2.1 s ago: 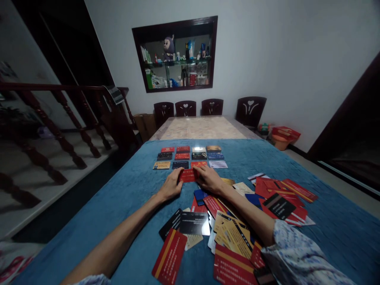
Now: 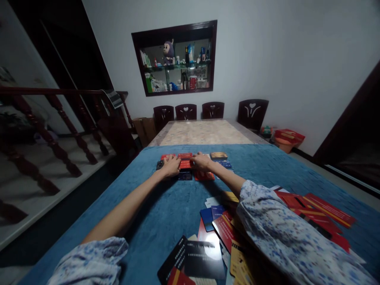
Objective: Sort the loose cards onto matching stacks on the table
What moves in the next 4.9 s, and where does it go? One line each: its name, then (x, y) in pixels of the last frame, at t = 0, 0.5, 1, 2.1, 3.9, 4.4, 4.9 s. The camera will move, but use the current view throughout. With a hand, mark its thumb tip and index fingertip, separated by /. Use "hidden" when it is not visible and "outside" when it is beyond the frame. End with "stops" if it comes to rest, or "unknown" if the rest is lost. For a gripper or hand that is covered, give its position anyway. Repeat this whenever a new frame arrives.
red card with gold stripe: (330, 209) (330, 209) (330, 209) (330, 209) (324, 201) (334, 206) (329, 202)
left hand: (177, 169)/(181, 166) (177, 168)/(181, 166) (177, 168)/(180, 167) (177, 165)/(183, 159) (301, 197)/(305, 200) (302, 196)/(312, 202) (308, 195)/(317, 199)

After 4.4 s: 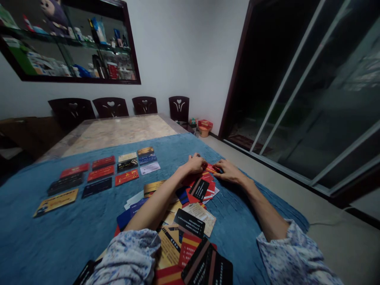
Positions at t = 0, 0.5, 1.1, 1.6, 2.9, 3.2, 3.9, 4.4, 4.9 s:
red card with gold stripe: (213, 169) (211, 167) (209, 162) (209, 162) (209, 160) (207, 160) (191, 168) (176, 176) (155, 181)
left hand: (201, 168)/(206, 170) (203, 167)/(208, 167) (200, 163)/(206, 162) (198, 163)/(206, 157) (196, 160)/(203, 157) (196, 159)/(201, 156) (182, 175)/(186, 164) (166, 185)/(171, 174) (145, 191)/(151, 179)
right hand: (213, 174)/(214, 171) (215, 170)/(214, 170) (216, 164)/(212, 165) (218, 163)/(212, 158) (215, 165)/(211, 155) (213, 165)/(209, 154) (198, 172)/(195, 160) (184, 180)/(181, 170) (166, 185)/(163, 175)

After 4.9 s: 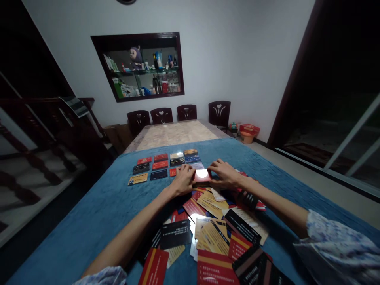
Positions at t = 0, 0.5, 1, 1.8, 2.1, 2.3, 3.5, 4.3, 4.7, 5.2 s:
red card with gold stripe: (202, 176) (179, 175) (164, 170) (161, 165) stops
left hand: (192, 183)/(197, 174) (171, 183)/(176, 174) (156, 178)/(160, 171) (154, 171)/(158, 168) (154, 171)/(157, 168) (154, 172)/(157, 168) (151, 171)/(156, 167) (178, 170)/(181, 173) (197, 174)/(200, 177) (224, 186)/(229, 186)
right hand: (211, 182)/(207, 173) (188, 180)/(188, 174) (171, 174)/(172, 169) (167, 168)/(166, 165) (166, 169)/(165, 165) (167, 168)/(167, 165) (165, 168)/(167, 163) (192, 163)/(192, 164) (216, 167)/(216, 169) (239, 177)/(239, 177)

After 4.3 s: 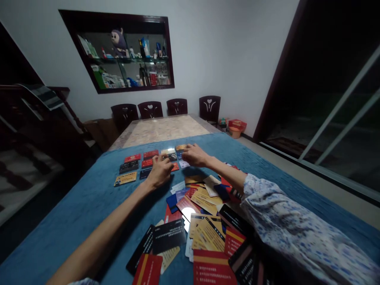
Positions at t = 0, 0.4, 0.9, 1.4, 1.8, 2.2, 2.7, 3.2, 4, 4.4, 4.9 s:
black card with white text: (235, 192) (235, 192) (235, 192) (244, 189) (238, 186) (238, 185) (238, 184) (235, 174) (233, 171) (235, 170) (232, 174)
left hand: (170, 168)/(173, 171) (189, 171)/(193, 173) (217, 181)/(222, 181) (240, 197)/(243, 196) (227, 189)/(231, 190) (234, 191)/(227, 191) (233, 190)/(228, 192) (225, 177)/(224, 184) (218, 173)/(223, 174) (221, 174)/(225, 176) (221, 172)/(226, 171)
right hand: (184, 159)/(184, 161) (209, 162)/(208, 165) (232, 172)/(232, 172) (241, 179)/(235, 180) (240, 181)/(234, 182) (241, 188)/(232, 181) (240, 186)/(232, 180) (240, 176)/(235, 176) (239, 172)/(238, 173) (239, 165)/(236, 164) (231, 170)/(226, 169)

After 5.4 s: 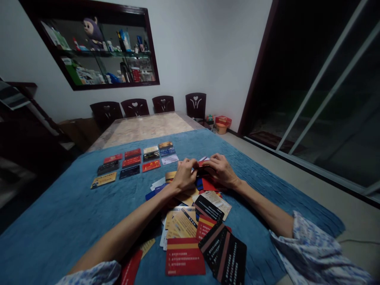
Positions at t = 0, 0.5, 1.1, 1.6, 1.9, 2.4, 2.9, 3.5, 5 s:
black card with white text: (203, 171) (198, 169) (197, 167) (191, 169) (183, 174) (172, 176) (154, 178) (129, 177) (105, 170)
left hand: (195, 170)/(199, 169) (187, 173)/(193, 168) (188, 174)/(191, 166) (186, 178)/(187, 166) (179, 181)/(181, 170) (166, 184)/(169, 172) (149, 187)/(153, 177) (126, 187)/(132, 176) (100, 178)/(109, 173)
right hand: (204, 167)/(201, 166) (208, 170)/(201, 164) (205, 172)/(198, 160) (200, 174)/(194, 163) (193, 177)/(188, 168) (183, 180)/(179, 171) (167, 182)/(164, 173) (145, 181)/(144, 172) (118, 173)/(119, 167)

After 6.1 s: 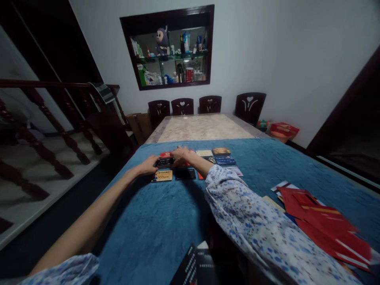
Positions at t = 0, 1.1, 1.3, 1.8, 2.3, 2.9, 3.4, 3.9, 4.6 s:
cream card: (275, 216) (275, 216) (275, 216) (275, 216) (278, 213) (271, 210) (261, 205) (260, 202) (251, 193)
left hand: (156, 169)/(163, 159) (200, 171)/(203, 175) (213, 173)/(216, 178) (240, 187)/(245, 191) (280, 230)/(265, 218) (262, 219)/(253, 208) (243, 209)/(238, 201) (241, 204)/(240, 205) (232, 185)/(241, 189)
right hand: (173, 167)/(173, 160) (216, 165)/(215, 165) (229, 169)/(228, 170) (266, 188)/(266, 191) (275, 201)/(273, 204) (271, 204)/(268, 204) (266, 215)/(260, 203) (265, 206)/(258, 203) (260, 189)/(253, 186)

